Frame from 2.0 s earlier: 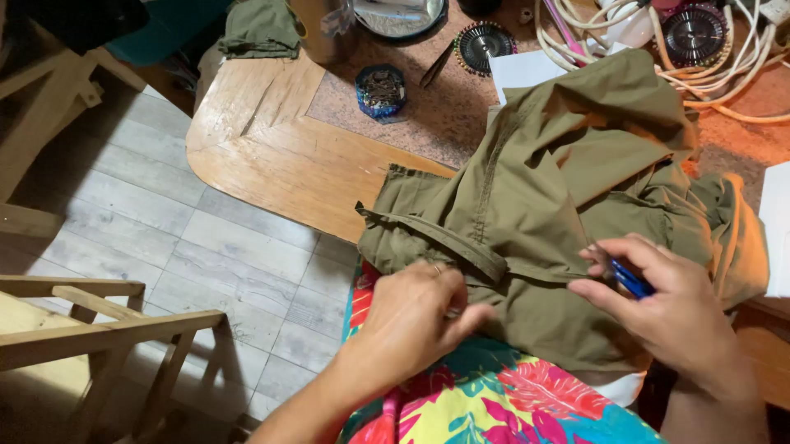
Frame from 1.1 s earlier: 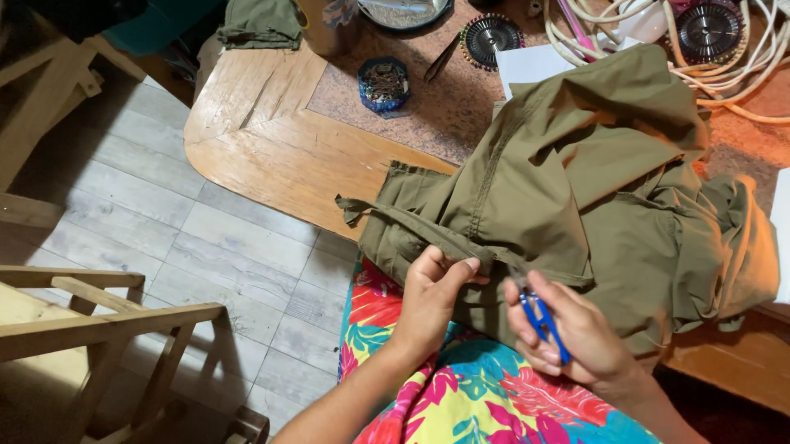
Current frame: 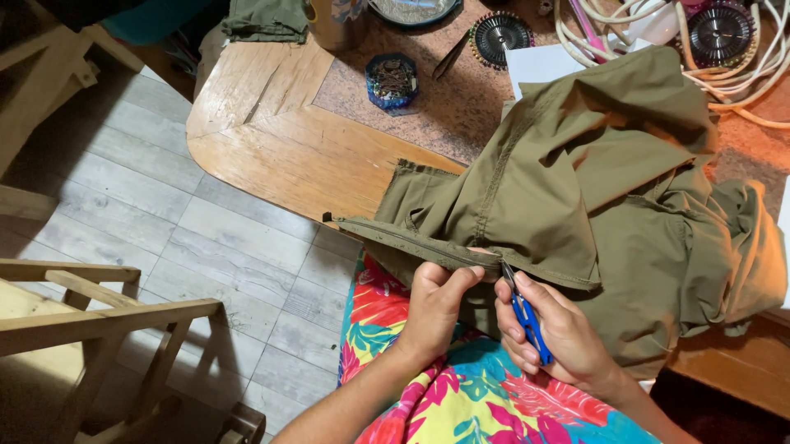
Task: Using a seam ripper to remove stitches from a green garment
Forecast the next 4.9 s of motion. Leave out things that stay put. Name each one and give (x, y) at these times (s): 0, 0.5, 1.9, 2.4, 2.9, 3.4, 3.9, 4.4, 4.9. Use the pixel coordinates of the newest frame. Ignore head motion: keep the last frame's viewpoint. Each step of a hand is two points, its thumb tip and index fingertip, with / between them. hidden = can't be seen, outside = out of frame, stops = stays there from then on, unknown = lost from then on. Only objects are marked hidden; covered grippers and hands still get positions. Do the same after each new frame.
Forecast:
blue-handled thread snips: (525, 313) (523, 313) (505, 279) (566, 287) (575, 281) (517, 320) stops
left hand: (479, 267)/(480, 280) (478, 267)/(488, 268) (479, 272)/(487, 267) (474, 264)/(491, 273) (455, 254)/(474, 253) (452, 258)/(478, 249) (451, 260)/(477, 253) stops
right hand: (517, 276)/(503, 300) (516, 276)/(502, 300) (507, 284)/(500, 303) (528, 279)/(552, 260) (553, 278)/(563, 257) (509, 286)/(497, 312) (513, 282)/(501, 306) stops

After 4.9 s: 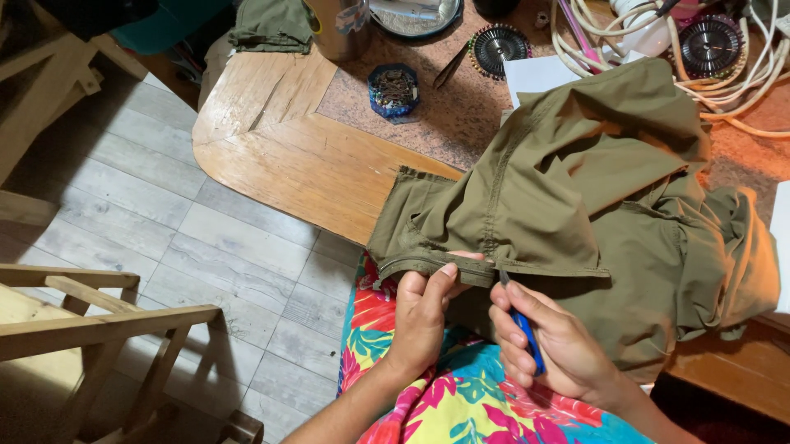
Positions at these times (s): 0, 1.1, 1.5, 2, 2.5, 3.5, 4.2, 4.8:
blue-handled thread snips: (522, 323) (551, 297) (497, 314) (493, 310) (494, 309) (572, 279) (507, 309) (507, 308)
left hand: (453, 265)/(479, 260) (479, 273)/(470, 285) (458, 263)/(456, 280) (458, 264)/(457, 282) (457, 264)/(459, 278) (449, 260)/(456, 252) (449, 263)/(463, 253) (453, 264)/(467, 254)
right hand: (508, 289)/(502, 309) (539, 305)/(520, 291) (492, 288)/(473, 308) (492, 284)/(473, 304) (492, 284)/(474, 302) (567, 272)/(556, 254) (505, 284)/(488, 310) (504, 279)/(489, 303)

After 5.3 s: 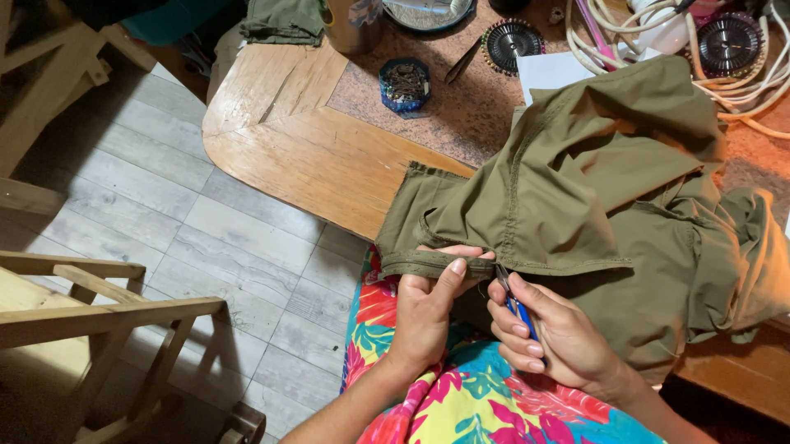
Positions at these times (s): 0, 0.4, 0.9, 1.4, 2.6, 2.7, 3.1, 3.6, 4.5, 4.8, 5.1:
blue-handled thread snips: (516, 307) (514, 307) (517, 315) (603, 277) (514, 294) (514, 294) (522, 296) (548, 285) (525, 308) (494, 294) (494, 294)
left hand: (461, 261)/(478, 252) (464, 262)/(480, 253) (462, 264)/(479, 254) (433, 242)/(456, 237) (435, 246)/(471, 245) (436, 245)/(472, 244) (437, 248)/(473, 246) (442, 247)/(477, 248) (456, 254)/(456, 248) (459, 257)/(466, 251) (460, 257)/(466, 251)
right hand: (511, 279)/(498, 302) (509, 278)/(495, 301) (507, 290)/(504, 311) (585, 262)/(579, 251) (511, 267)/(496, 290) (511, 266)/(496, 290) (514, 267)/(506, 290) (534, 276)/(526, 259) (522, 281)/(492, 293) (494, 266)/(469, 290) (492, 265)/(470, 290)

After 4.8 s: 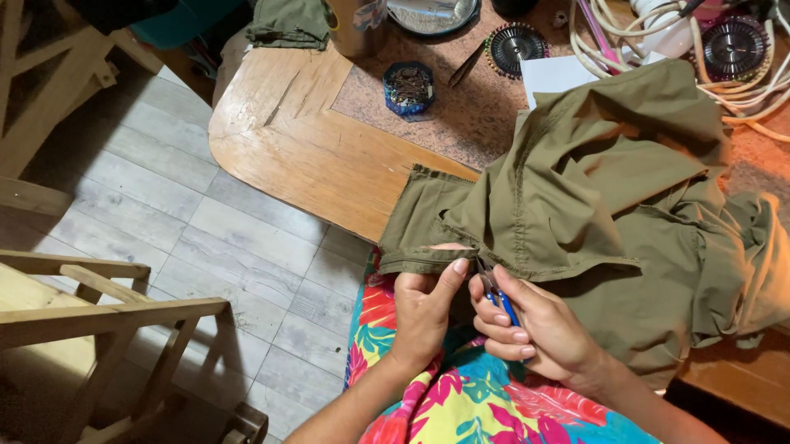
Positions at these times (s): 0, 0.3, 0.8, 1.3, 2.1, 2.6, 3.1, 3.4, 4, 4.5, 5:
blue-handled thread snips: (497, 297) (497, 297) (501, 296) (513, 314) (566, 274) (503, 301) (498, 297) (500, 297) (507, 302) (542, 287) (539, 314)
left hand: (462, 260)/(469, 254) (464, 261)/(469, 254) (466, 260)/(473, 255) (465, 263)/(470, 253) (435, 243)/(454, 241) (437, 249)/(458, 248) (439, 250)/(459, 249) (440, 250)/(460, 249) (441, 251)/(462, 249) (413, 232)/(431, 227) (419, 239)/(452, 237)
right hand: (497, 269)/(472, 294) (496, 268)/(473, 293) (498, 266)/(480, 291) (505, 278)/(497, 307) (524, 284)/(546, 247) (499, 271)/(475, 299) (496, 265)/(475, 293) (497, 263)/(480, 290) (495, 270)/(490, 299) (535, 275)/(522, 262) (525, 278)/(493, 284)

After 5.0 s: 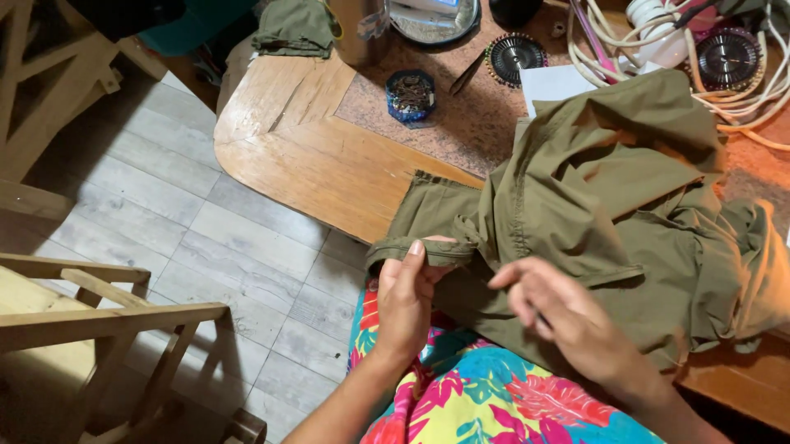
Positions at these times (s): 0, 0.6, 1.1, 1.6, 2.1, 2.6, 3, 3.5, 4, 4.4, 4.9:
blue-handled thread snips: (539, 317) (503, 293) (504, 292) (505, 294) (522, 293) (572, 265) (494, 296) (484, 296) (487, 295) (489, 295) (519, 284)
left hand: (421, 243)/(453, 241) (423, 246)/(455, 246) (425, 248)/(458, 248) (425, 249)/(458, 247) (453, 244)/(449, 241) (435, 240)/(441, 236) (440, 248)/(449, 242) stops
right hand: (526, 282)/(494, 288) (494, 263)/(482, 290) (497, 261)/(484, 287) (495, 264)/(492, 292) (502, 275)/(507, 267) (522, 286)/(546, 244) (490, 263)/(466, 292) (476, 265)/(466, 290) (478, 260)/(468, 284) (475, 262)/(472, 286) (472, 295)/(506, 265)

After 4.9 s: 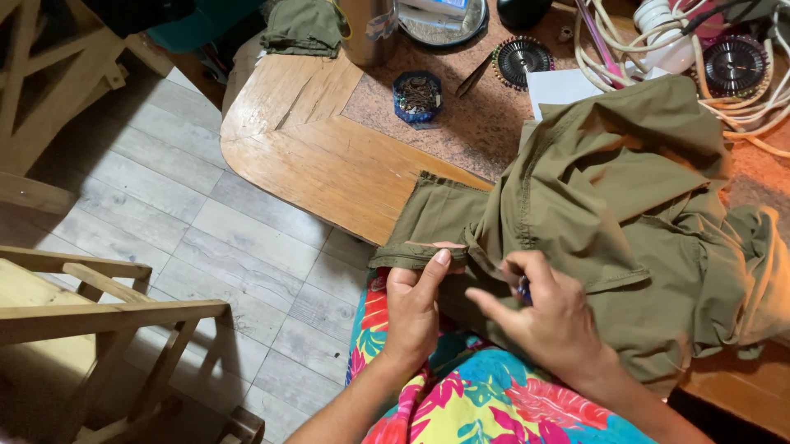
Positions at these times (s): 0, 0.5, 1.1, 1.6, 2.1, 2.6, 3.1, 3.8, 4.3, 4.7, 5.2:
blue-handled thread snips: (522, 287) (572, 275) (506, 300) (492, 286) (491, 286) (492, 287) (491, 286) (493, 286) (520, 279) (590, 256) (542, 300)
left hand: (446, 254)/(454, 248) (435, 239)/(454, 235) (447, 245)/(428, 245) (445, 247)/(430, 249) (446, 246)/(430, 248) (446, 247)/(432, 249) (446, 247)/(432, 250) (449, 251)/(435, 252) (458, 244)/(453, 241) (450, 228)/(460, 248) (462, 243)/(474, 245)
right hand: (475, 297)/(510, 268) (553, 269)/(553, 263) (502, 269)/(473, 289) (490, 257)/(469, 280) (489, 258)/(470, 279) (490, 258)/(470, 280) (488, 258)/(471, 281) (489, 260)/(476, 282) (509, 271)/(511, 260) (575, 240)/(568, 230) (534, 272)/(503, 281)

